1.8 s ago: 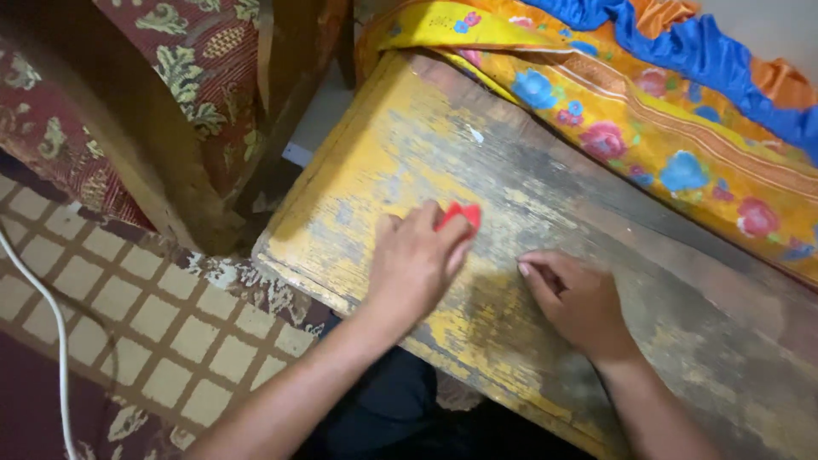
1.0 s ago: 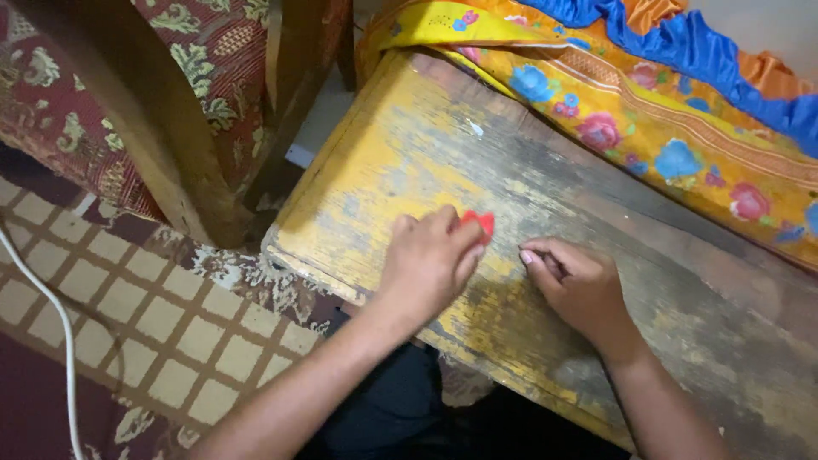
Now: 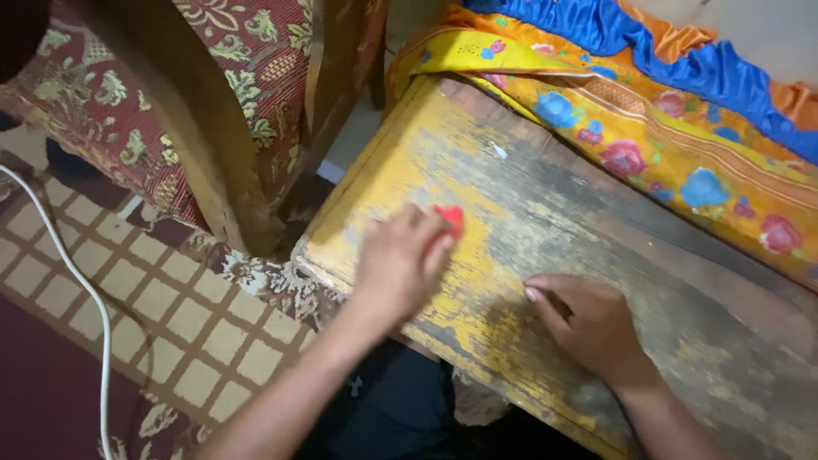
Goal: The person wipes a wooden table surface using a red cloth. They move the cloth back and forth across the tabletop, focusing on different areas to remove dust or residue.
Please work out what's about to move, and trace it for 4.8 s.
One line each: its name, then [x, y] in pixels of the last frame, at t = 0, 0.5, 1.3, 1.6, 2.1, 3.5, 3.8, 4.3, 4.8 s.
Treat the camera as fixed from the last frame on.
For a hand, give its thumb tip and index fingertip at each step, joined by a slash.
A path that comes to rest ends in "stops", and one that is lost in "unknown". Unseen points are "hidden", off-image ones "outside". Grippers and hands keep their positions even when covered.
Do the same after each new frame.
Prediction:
red cloth: [449, 221] [425, 218] [471, 213] [465, 212] [385, 175] [367, 172] [497, 240] [392, 184] [467, 210]
left hand: [449, 236]/[447, 232] [431, 239]/[425, 231] [471, 236]/[470, 228] [470, 232]/[462, 227] [389, 192]/[384, 184] [374, 201]/[370, 194] [506, 264]/[497, 261] [396, 202]/[394, 200] [470, 236]/[467, 227]
right hand: [533, 295]/[526, 285] [523, 300]/[516, 285] [539, 247]/[529, 239] [523, 262]/[516, 256] [516, 264]/[510, 255] [529, 253]/[521, 241] [531, 250]/[526, 239] [527, 266]/[520, 255] [521, 261]/[512, 250]

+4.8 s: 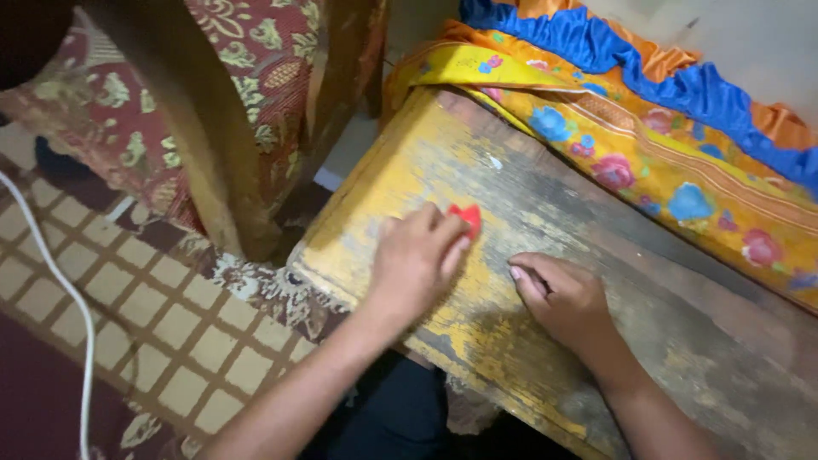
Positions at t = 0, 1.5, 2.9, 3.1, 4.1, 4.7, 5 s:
red cloth: [465, 220] [401, 185] [361, 188] [386, 200] [360, 193] [556, 301] [479, 257]
left hand: [468, 245]/[465, 237] [409, 207]/[398, 199] [365, 203]/[357, 200] [392, 222]/[385, 217] [363, 211]/[357, 207] [560, 333]/[557, 320] [485, 282]/[480, 275]
right hand: [517, 271]/[509, 260] [520, 272]/[516, 261] [530, 265]/[524, 256] [542, 263]/[538, 259] [517, 283]/[518, 285] [591, 306]/[597, 306] [539, 314]/[556, 324]

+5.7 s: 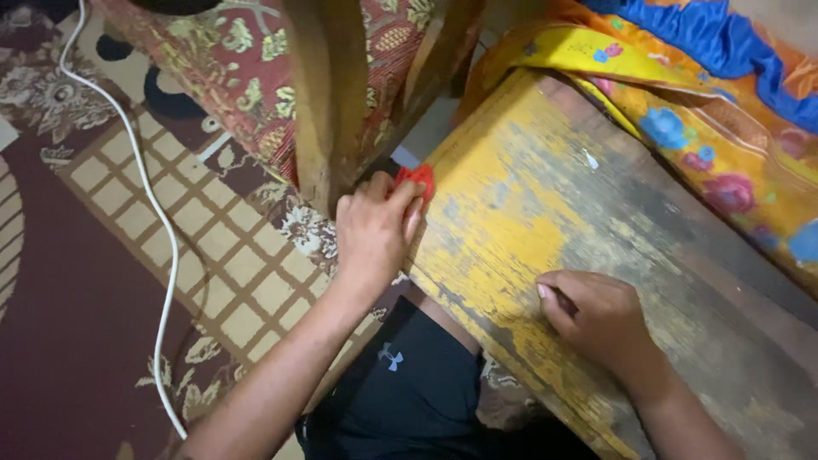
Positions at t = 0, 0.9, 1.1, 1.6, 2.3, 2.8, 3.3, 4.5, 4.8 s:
red cloth: [415, 183] [411, 185] [462, 207] [450, 197] [519, 258] [441, 190] [469, 197] [550, 246] [583, 259]
left hand: [420, 205]/[419, 198] [419, 211]/[415, 205] [466, 232]/[465, 223] [456, 222]/[453, 213] [519, 287]/[520, 278] [445, 215]/[441, 199] [473, 227]/[475, 219] [523, 265]/[556, 241] [567, 267]/[603, 198]
right hand: [540, 287]/[538, 282] [540, 285]/[537, 281] [553, 285]/[546, 283] [550, 285]/[546, 279] [557, 287]/[554, 282] [560, 286]/[552, 279] [575, 281]/[571, 271] [588, 278]/[597, 253] [586, 275]/[604, 252]

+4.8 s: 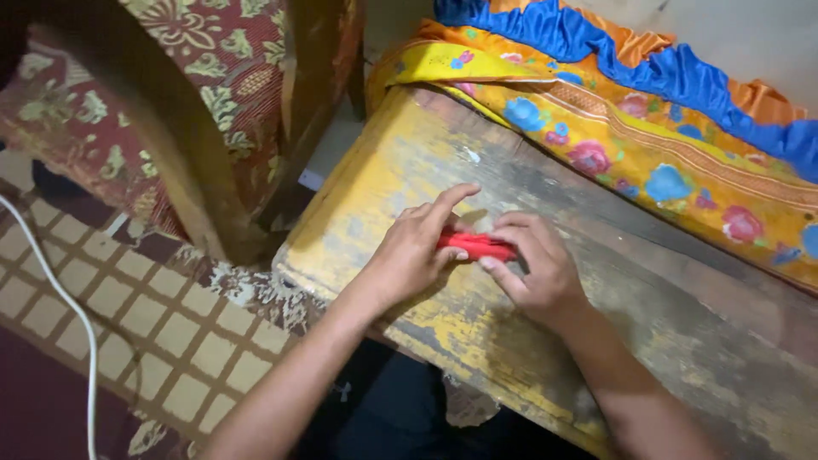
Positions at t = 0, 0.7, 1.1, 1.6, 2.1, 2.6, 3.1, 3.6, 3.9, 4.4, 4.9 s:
red cloth: [476, 245] [471, 256] [463, 247] [463, 245] [471, 249] [461, 253] [550, 311] [757, 438] [597, 369] [710, 412] [629, 370]
left hand: [466, 256]/[475, 188] [467, 235]/[474, 173] [418, 265]/[430, 222] [388, 286]/[390, 245] [455, 257]/[459, 207] [432, 241]/[454, 232] [507, 296]/[543, 264] [560, 351]/[578, 312] [556, 346]/[574, 306] [561, 345]/[573, 303] [561, 346]/[583, 305]
right hand: [482, 259]/[491, 235] [474, 267]/[478, 244] [476, 261]/[466, 231] [484, 260]/[465, 231] [487, 257]/[472, 241] [476, 260]/[478, 263] [558, 336]/[559, 326] [767, 451]/[772, 447] [605, 392]/[602, 375] [711, 422]/[720, 416] [626, 394]/[642, 378]

